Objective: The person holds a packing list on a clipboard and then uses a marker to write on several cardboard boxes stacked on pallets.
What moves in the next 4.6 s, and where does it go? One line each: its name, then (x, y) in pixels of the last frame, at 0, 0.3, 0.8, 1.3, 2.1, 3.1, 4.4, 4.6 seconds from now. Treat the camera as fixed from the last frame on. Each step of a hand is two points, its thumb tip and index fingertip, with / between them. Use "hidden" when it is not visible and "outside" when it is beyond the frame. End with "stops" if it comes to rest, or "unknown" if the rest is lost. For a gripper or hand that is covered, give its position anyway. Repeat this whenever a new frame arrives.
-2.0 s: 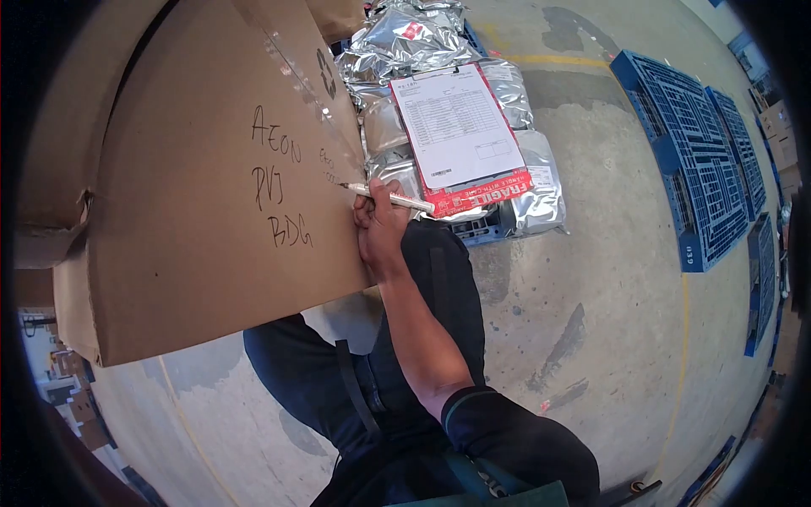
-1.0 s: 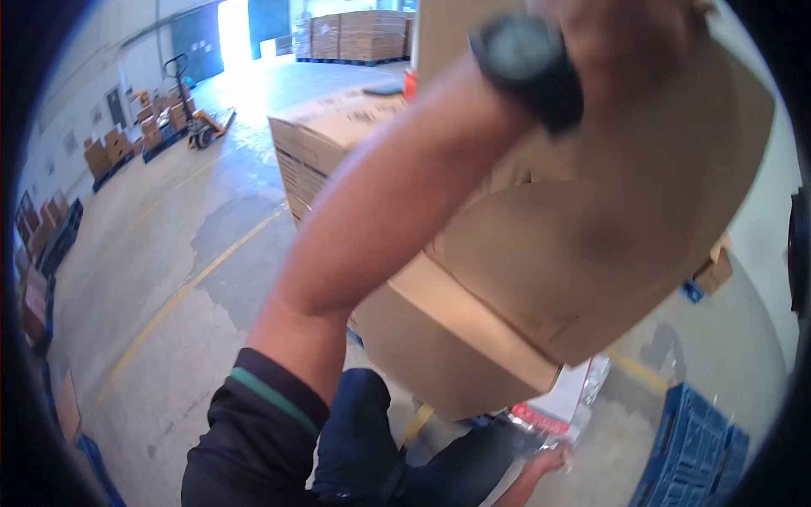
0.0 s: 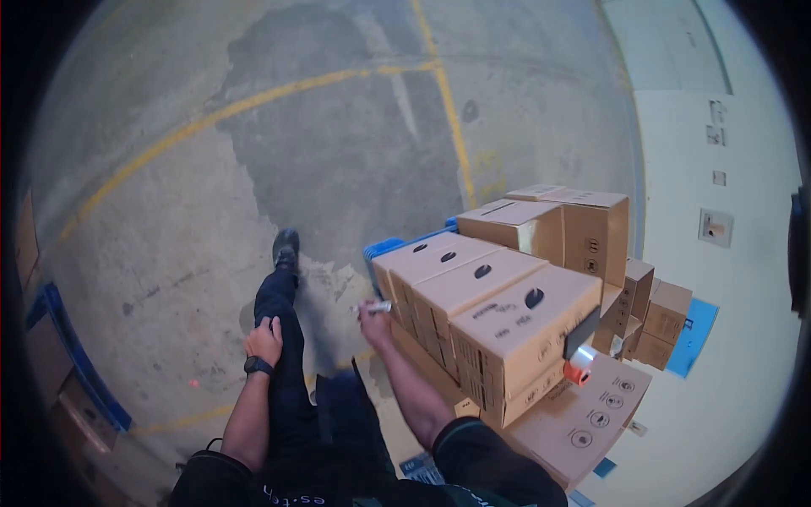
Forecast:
white marker pen: (375, 308) (406, 246) stops
left hand: (277, 322)/(272, 328) (279, 306)/(275, 313) (313, 300)/(309, 306) (320, 301)/(315, 306) (318, 305)/(315, 312) stops
right hand: (365, 305)/(365, 310) (395, 244)/(398, 248) (396, 241)/(402, 243) (395, 240)/(402, 243) (399, 240)/(406, 243) stops

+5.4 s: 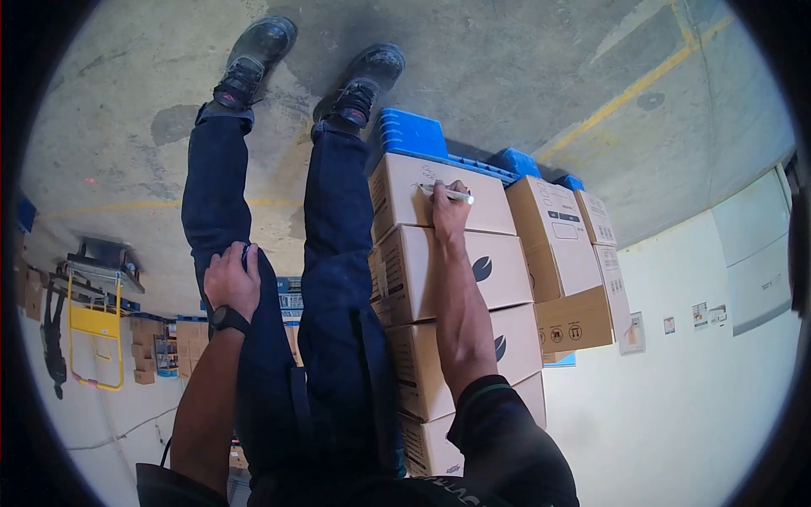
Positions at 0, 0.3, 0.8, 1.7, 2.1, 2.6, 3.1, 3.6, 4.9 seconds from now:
white marker pen: (447, 193) (448, 195) (452, 196) (445, 202) (448, 201) (451, 204) (445, 210) (440, 209) (463, 227)
right hand: (438, 183)/(441, 196) (437, 186)/(440, 199) (444, 187)/(446, 199) (434, 192)/(438, 205) (438, 191)/(442, 206) (441, 195)/(445, 207) (436, 198)/(440, 213) (428, 199)/(432, 212) (453, 216)/(455, 228)

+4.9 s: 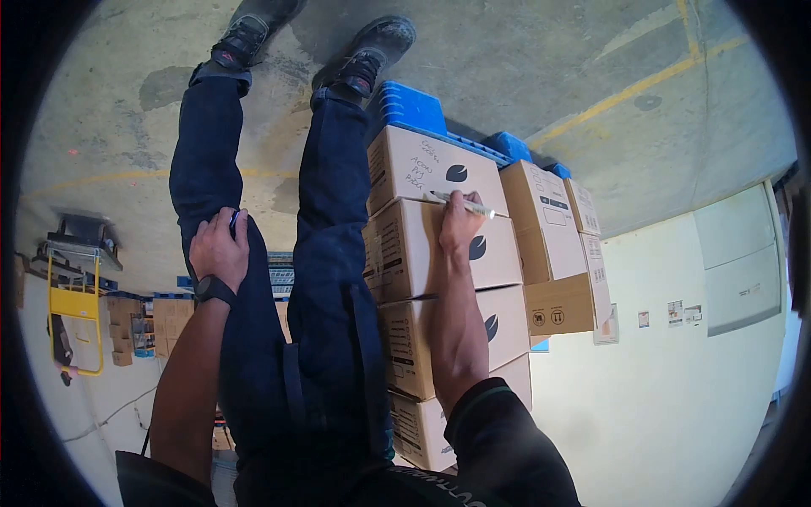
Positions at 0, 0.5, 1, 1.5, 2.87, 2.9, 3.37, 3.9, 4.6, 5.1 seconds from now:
white marker pen: (464, 204) (463, 234) (467, 237) (470, 238) (460, 248) (462, 249) (471, 253) (462, 261) (468, 260) (472, 263)
right hand: (454, 193)/(455, 205) (453, 220)/(458, 235) (458, 223)/(464, 240) (461, 227)/(467, 242) (454, 233)/(462, 250) (454, 234)/(462, 251) (462, 239)/(468, 255) (454, 246)/(462, 263) (458, 249)/(466, 264) (467, 251)/(470, 266)

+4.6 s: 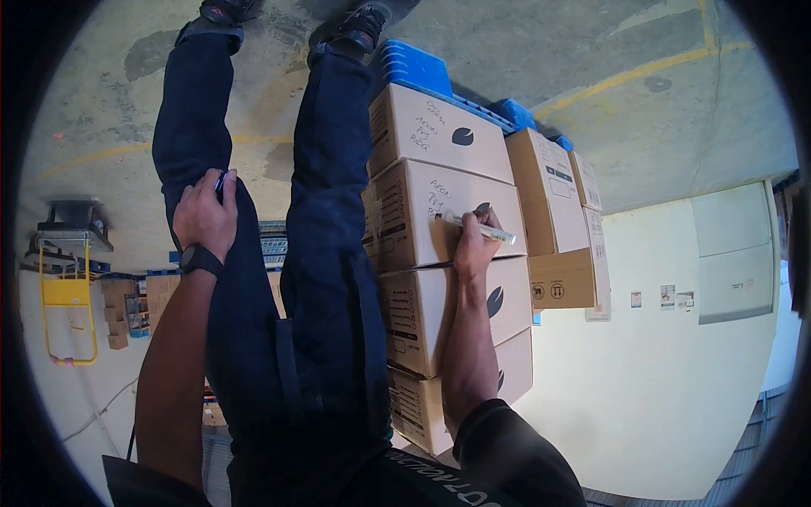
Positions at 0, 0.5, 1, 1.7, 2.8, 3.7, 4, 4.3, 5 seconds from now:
white marker pen: (476, 227) (480, 231) (502, 212) (492, 198) (500, 206) (498, 205) (498, 205) (495, 209) (497, 212)
right hand: (467, 215)/(475, 232) (476, 217)/(479, 234) (496, 200)/(499, 217) (487, 186)/(488, 200) (494, 194)/(495, 208) (494, 194)/(495, 209) (493, 194)/(495, 209) (493, 198)/(494, 211) (492, 199)/(492, 216)

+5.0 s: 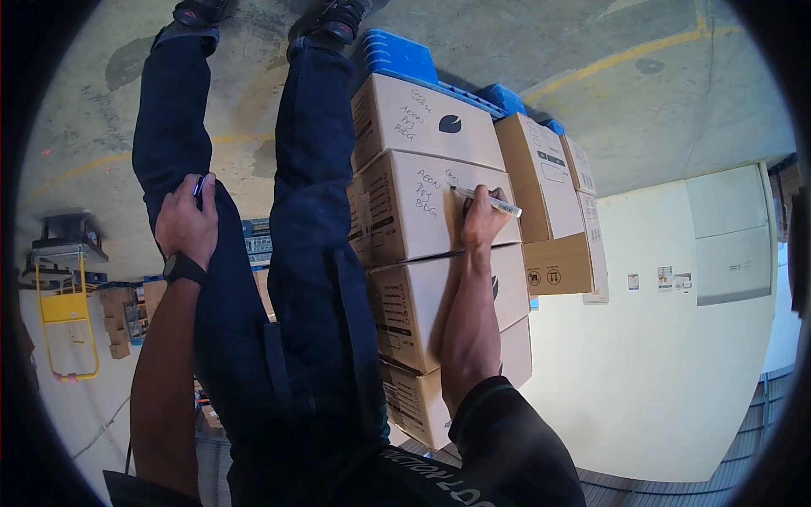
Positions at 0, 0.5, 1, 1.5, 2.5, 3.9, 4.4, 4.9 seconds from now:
white marker pen: (488, 200) (490, 203) (494, 206) (506, 259) (491, 297) (488, 308) (489, 309) (496, 313)
right hand: (481, 187)/(483, 204) (485, 189)/(486, 207) (489, 193)/(487, 209) (510, 244)/(503, 245) (482, 283)/(486, 299) (479, 294)/(477, 305) (485, 295)/(485, 311) (491, 300)/(491, 316)

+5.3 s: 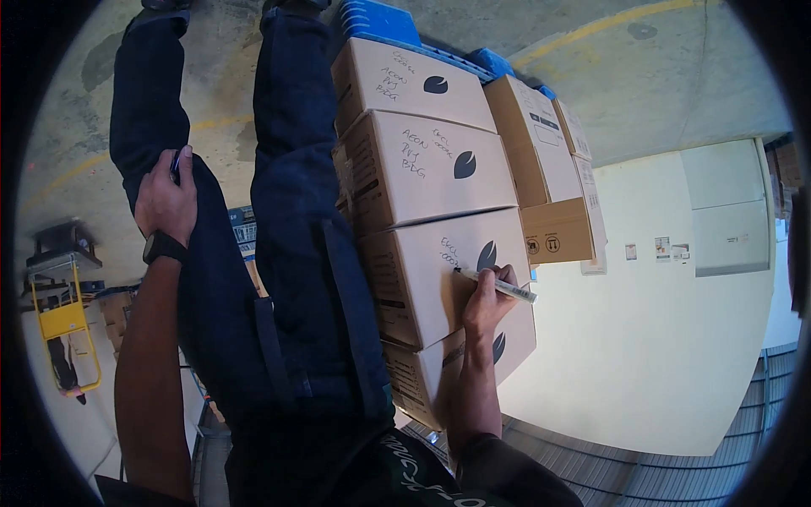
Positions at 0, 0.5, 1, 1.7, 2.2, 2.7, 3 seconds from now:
white marker pen: (495, 284) (491, 292) (476, 294) (483, 294) (482, 296) (488, 295) (491, 301)
right hand: (491, 269)/(491, 287) (485, 273)/(486, 292) (464, 276)/(467, 287) (470, 278)/(473, 292) (471, 281)/(477, 295) (476, 283)/(483, 297) (478, 285)/(485, 300)

